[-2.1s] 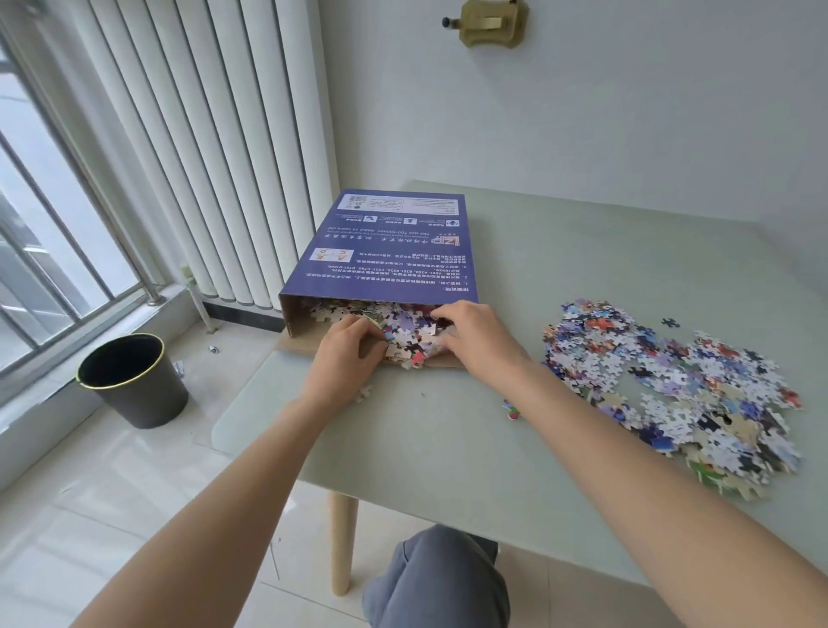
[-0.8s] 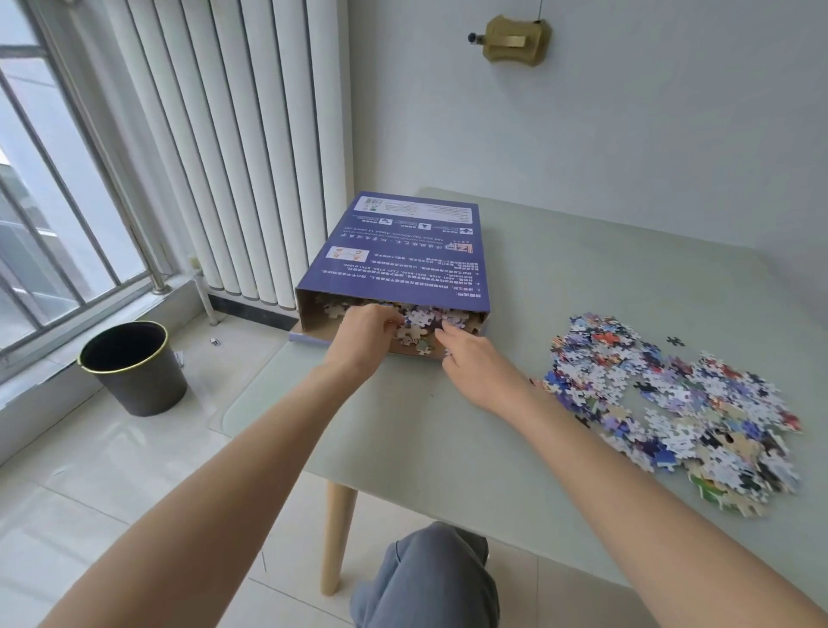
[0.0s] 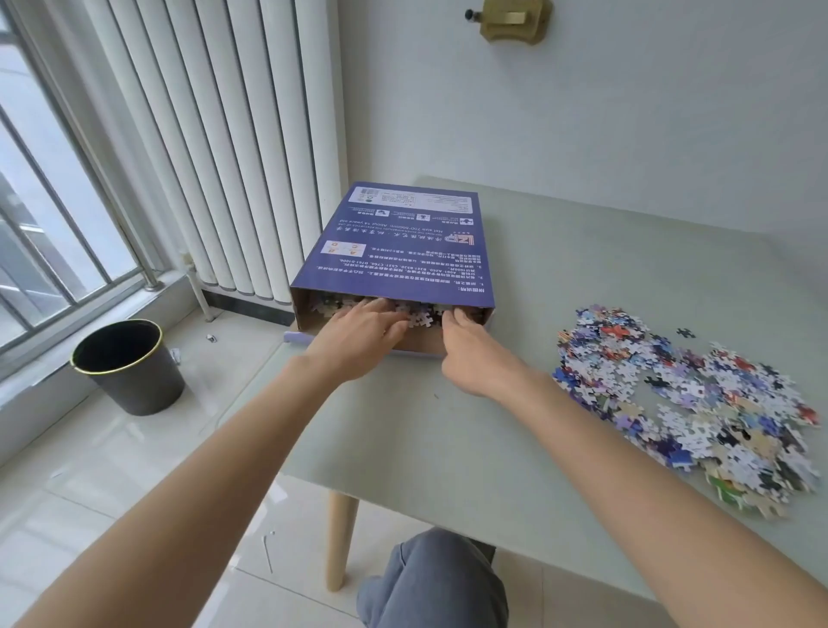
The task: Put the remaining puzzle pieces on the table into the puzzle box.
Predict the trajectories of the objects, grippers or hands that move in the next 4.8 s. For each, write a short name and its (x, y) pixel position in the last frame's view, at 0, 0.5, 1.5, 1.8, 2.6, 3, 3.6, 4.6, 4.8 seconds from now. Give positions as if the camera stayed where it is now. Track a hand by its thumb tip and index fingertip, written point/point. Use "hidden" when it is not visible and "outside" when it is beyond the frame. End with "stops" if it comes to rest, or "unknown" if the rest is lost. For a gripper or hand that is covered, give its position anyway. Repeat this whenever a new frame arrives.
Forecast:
handful of puzzle pieces: (417, 313) (394, 312) (415, 313) (415, 313) (415, 313) (415, 313) hidden hidden hidden
handful of puzzle pieces: hidden hidden (596, 353) (594, 360) (591, 367) (612, 353) (477, 313) (413, 323) (403, 313)
small handful of puzzle pieces: hidden hidden hidden hidden (564, 368) (535, 341) (403, 317) (374, 313) hidden
left hand: (401, 317)/(404, 320) (377, 328)/(381, 316) (519, 353)/(515, 342) (584, 411)/(560, 332) (568, 376)/(573, 353) (538, 346)/(545, 340) (395, 317)/(384, 324) (395, 342)/(404, 334) (380, 331)/(390, 324)
right hand: (461, 353)/(450, 324) (406, 327)/(418, 322) (589, 356)/(579, 333) (593, 364)/(630, 322) (578, 394)/(576, 355) (598, 364)/(597, 349) (463, 308)/(462, 292) (413, 351)/(414, 348) (411, 327)/(418, 334)

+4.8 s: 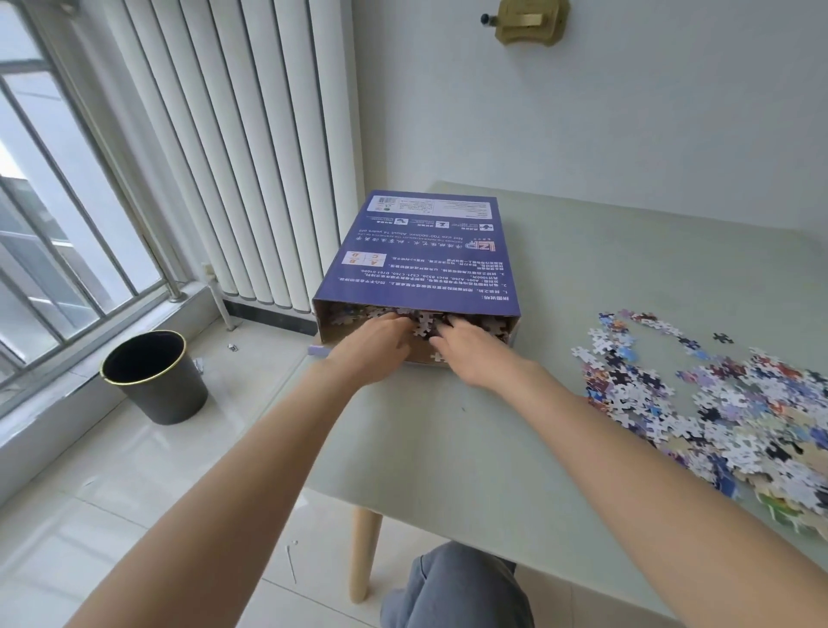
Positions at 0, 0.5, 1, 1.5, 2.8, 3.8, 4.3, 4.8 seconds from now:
handful of puzzle pieces: hidden hidden (645, 380) (609, 374) (636, 375) (437, 342) (424, 322) (424, 322)
left hand: (402, 342)/(411, 333) (382, 350)/(391, 320) (451, 361)/(481, 351) (572, 400)/(570, 355) (603, 383)/(597, 374) (391, 330)/(394, 323) (424, 352)/(431, 333) (455, 342)/(466, 330)
right hand: (433, 337)/(439, 343) (420, 333)/(432, 329) (558, 337)/(538, 330) (588, 337)/(587, 319) (626, 380)/(613, 366) (477, 339)/(467, 327) (440, 345)/(450, 348) (534, 335)/(510, 331)

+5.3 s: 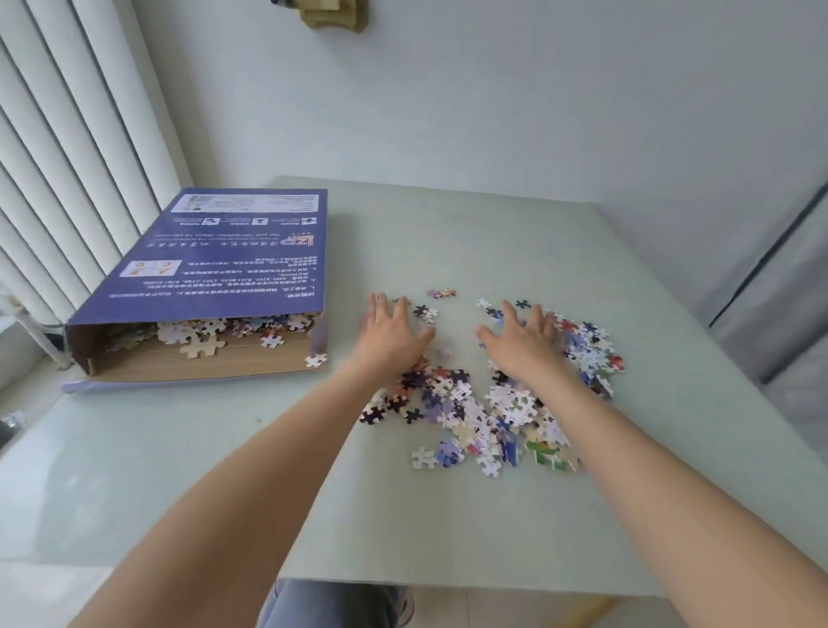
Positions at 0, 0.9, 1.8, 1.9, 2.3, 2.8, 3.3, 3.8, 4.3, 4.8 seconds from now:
small handful of puzzle pieces: hidden (463, 401) (440, 340) (422, 336) (281, 323) (226, 342) (201, 354) (206, 344) hidden hidden
handful of puzzle pieces: hidden (513, 394) (499, 330) (484, 325) (371, 312) (244, 308) (234, 347) (277, 351) (252, 349) (253, 354)
pile of loose puzzle pieces: (505, 388) (530, 411) (508, 391) stops
left hand: (431, 324)/(401, 292) (497, 442)/(472, 360) (447, 339)/(451, 332) (434, 337)/(438, 331) (289, 318)/(299, 317) (235, 346)/(245, 344) (213, 358)/(219, 345) (240, 385)/(268, 340) (230, 379)/(248, 341) (239, 379)/(247, 358)
right hand: (479, 324)/(505, 300) (493, 418)/(507, 355) (483, 331)/(480, 325) (467, 325)/(466, 318) (355, 309)/(354, 306) (227, 303)/(232, 297) (220, 356)/(243, 328) (339, 339)/(329, 342) (265, 365)/(270, 367) (292, 395)/(293, 378)

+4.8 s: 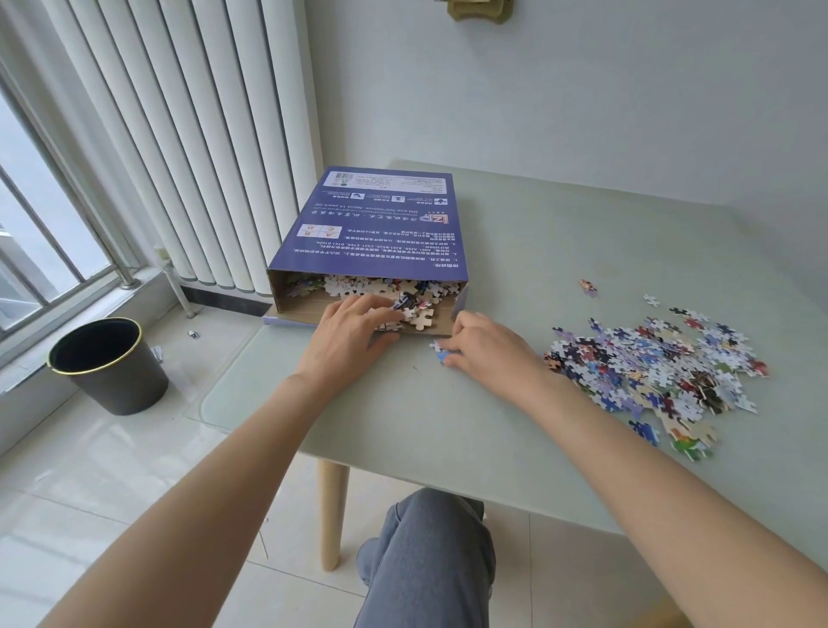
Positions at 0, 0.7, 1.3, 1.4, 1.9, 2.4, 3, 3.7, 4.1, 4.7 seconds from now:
handful of puzzle pieces: (417, 311) (417, 311) (417, 311) (417, 311) (417, 311) (386, 292) (396, 289) hidden hidden hidden
blue puzzle piece: (444, 355) (440, 363) (447, 366) (447, 371) (422, 302) (407, 295) hidden hidden hidden hidden
pile of loose puzzle pieces: (656, 373) (656, 373) (656, 373) (656, 373) (656, 373) (656, 373) (656, 373) (623, 377) (626, 382) (647, 399)
left hand: (393, 331)/(399, 314) (392, 332)/(400, 321) (393, 329)/(401, 319) (393, 330)/(401, 319) (393, 325)/(396, 314) (380, 314)/(392, 302) (383, 310)/(391, 295) (630, 306)/(599, 268) (628, 311)/(622, 282) (624, 379)/(601, 319)
right hand: (440, 351)/(436, 337) (450, 364)/(444, 349) (454, 345)/(454, 359) (433, 358)/(451, 368) (422, 308)/(425, 300) (408, 317)/(413, 321) (433, 312)/(421, 303) (676, 320)/(693, 304) (636, 305)/(627, 295) (614, 362)/(628, 323)

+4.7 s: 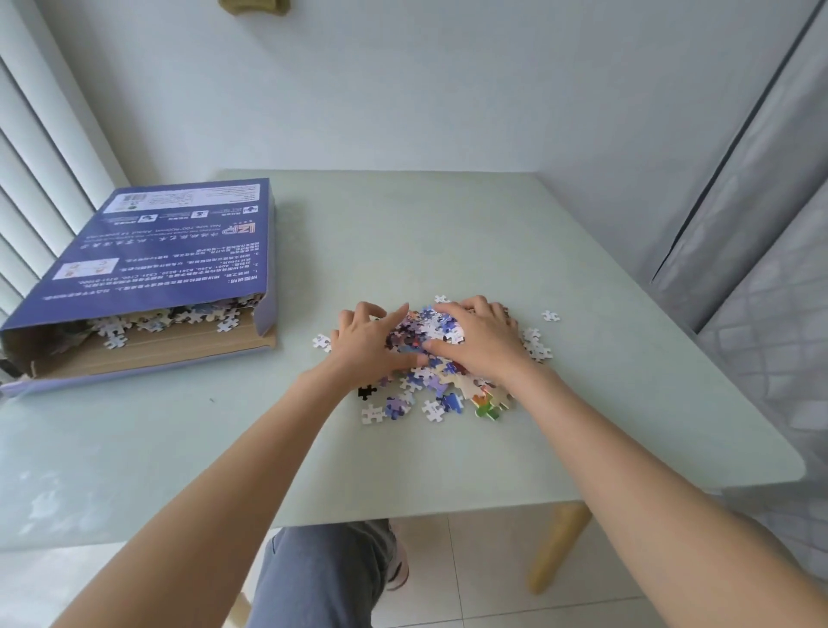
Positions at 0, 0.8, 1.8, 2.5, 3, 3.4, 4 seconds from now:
handful of puzzle pieces: (424, 331) (401, 289) (181, 332) (182, 341) (155, 328) (172, 318) (170, 317)
left hand: (431, 354)/(410, 301) (370, 298)/(371, 296) (124, 335)/(151, 320) (146, 354)/(158, 338) (153, 371)/(185, 356) (154, 325)/(174, 328) (250, 329)/(267, 317)
right hand: (422, 339)/(435, 299) (411, 286)/(414, 275) (187, 327)/(193, 311) (182, 368)/(223, 352) (186, 357)/(231, 333) (179, 333)/(214, 315) (316, 310)/(303, 306)

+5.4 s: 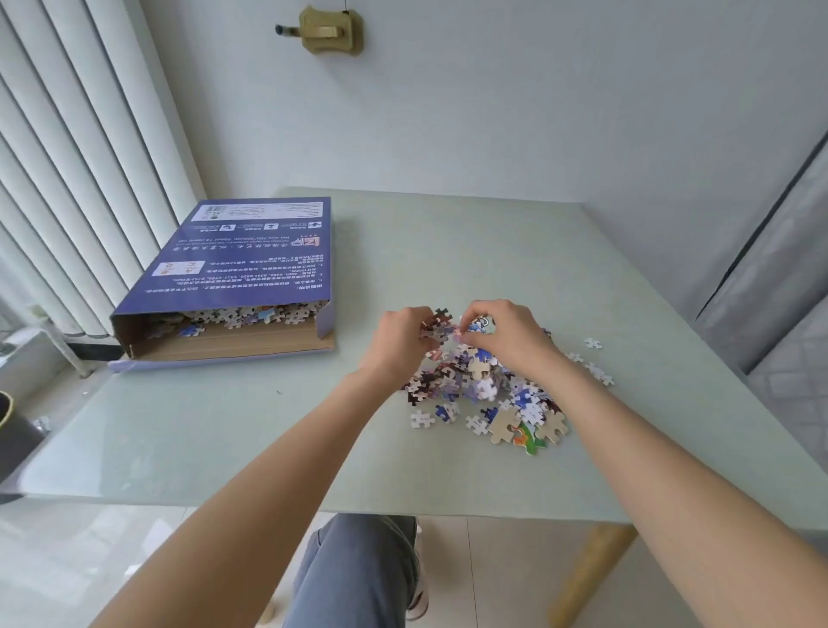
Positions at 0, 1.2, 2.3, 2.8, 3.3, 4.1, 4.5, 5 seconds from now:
handful of puzzle pieces: (455, 329) (234, 336) (242, 324) (250, 317) stops
pile of loose puzzle pieces: (489, 391) (489, 391) (489, 391) (489, 391) (489, 391) (509, 394) (500, 392) (494, 399)
left hand: (432, 339)/(428, 332) (204, 342)/(225, 331) (231, 356)/(252, 343) (234, 345)/(247, 322) (353, 349)/(361, 335) (510, 324)/(510, 315) (466, 317)/(478, 329) (438, 337)/(442, 332)
right hand: (459, 333)/(460, 331) (243, 335)/(241, 321) (258, 335)/(274, 320) (251, 341)/(273, 319) (434, 336)/(422, 331) (546, 330)/(547, 327) (540, 336)/(531, 324) (552, 350)/(545, 346)

